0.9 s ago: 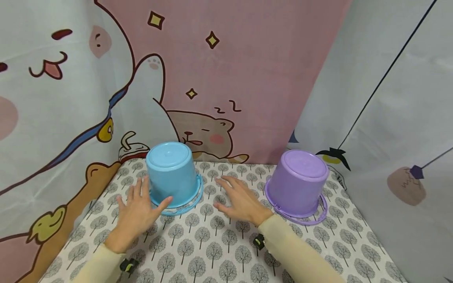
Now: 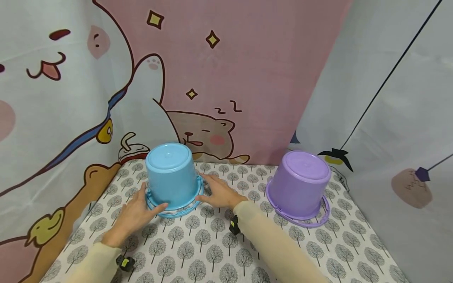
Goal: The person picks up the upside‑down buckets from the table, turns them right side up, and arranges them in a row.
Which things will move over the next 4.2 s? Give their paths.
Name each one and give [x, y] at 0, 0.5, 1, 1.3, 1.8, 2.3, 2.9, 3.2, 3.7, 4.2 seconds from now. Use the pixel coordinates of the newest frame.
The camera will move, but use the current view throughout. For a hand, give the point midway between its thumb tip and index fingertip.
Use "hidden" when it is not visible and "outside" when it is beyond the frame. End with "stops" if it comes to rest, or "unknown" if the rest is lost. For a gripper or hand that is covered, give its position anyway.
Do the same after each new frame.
blue plastic bucket: [173, 178] [174, 177] [174, 177] [174, 177] [174, 177] [176, 177] [183, 176] [189, 175] [196, 169] [202, 164]
left hand: [159, 193] [163, 191] [163, 190] [164, 189] [163, 188] [165, 190] [173, 196] [174, 198] [175, 187] [178, 185]
right hand: [201, 184] [197, 181] [201, 180] [205, 181] [205, 183] [207, 184] [212, 181] [220, 180] [228, 177] [236, 174]

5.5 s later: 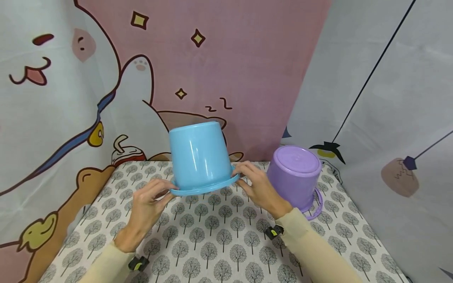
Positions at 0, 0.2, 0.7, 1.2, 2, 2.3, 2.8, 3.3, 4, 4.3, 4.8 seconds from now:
blue plastic bucket: [201, 159] [202, 158] [204, 174] [201, 189] [193, 181] [191, 175] stops
left hand: [180, 192] [182, 192] [180, 190] [177, 179] [167, 158] [166, 153] [166, 152] [165, 155] [165, 156] [165, 158] [177, 167]
right hand: [239, 179] [239, 178] [236, 175] [232, 170] [221, 150] [219, 146] [219, 145] [220, 152] [221, 155] [223, 158] [228, 172]

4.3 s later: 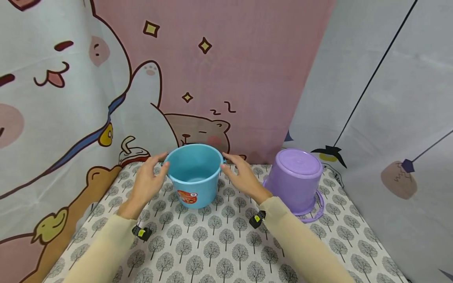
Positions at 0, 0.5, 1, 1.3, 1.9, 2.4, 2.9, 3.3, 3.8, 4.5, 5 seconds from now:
left hand: [171, 158] [183, 166] [203, 180] [217, 192] [239, 202] [244, 201] [251, 199] [262, 195] [273, 191] [277, 185] [276, 185]
right hand: [227, 159] [231, 172] [245, 185] [256, 193] [279, 206] [299, 209] [313, 207] [319, 201] [316, 200] [312, 198] [311, 196]

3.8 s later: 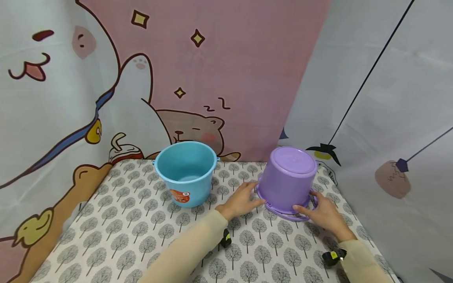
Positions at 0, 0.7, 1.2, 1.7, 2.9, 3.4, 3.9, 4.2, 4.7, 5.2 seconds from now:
purple plastic bucket: [287, 182] [286, 181] [284, 180] [284, 177] [284, 170] [281, 164] [276, 158] [275, 159] [278, 164] [279, 177]
left hand: [268, 190] [271, 183] [270, 184] [268, 182] [260, 181] [256, 177] [252, 174] stops
right hand: [310, 198] [306, 197] [305, 194] [306, 193] [307, 188] [311, 182] [311, 188] [312, 189] stops

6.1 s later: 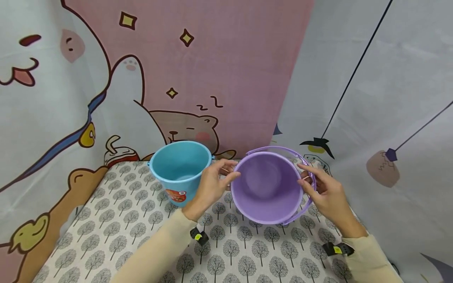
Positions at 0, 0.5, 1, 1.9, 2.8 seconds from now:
purple plastic bucket: [268, 186] [269, 179] [269, 175] [265, 176] [265, 177]
left hand: [244, 170] [244, 160] [243, 154] stops
right hand: [306, 176] [305, 166] [303, 158] [298, 158] [300, 161]

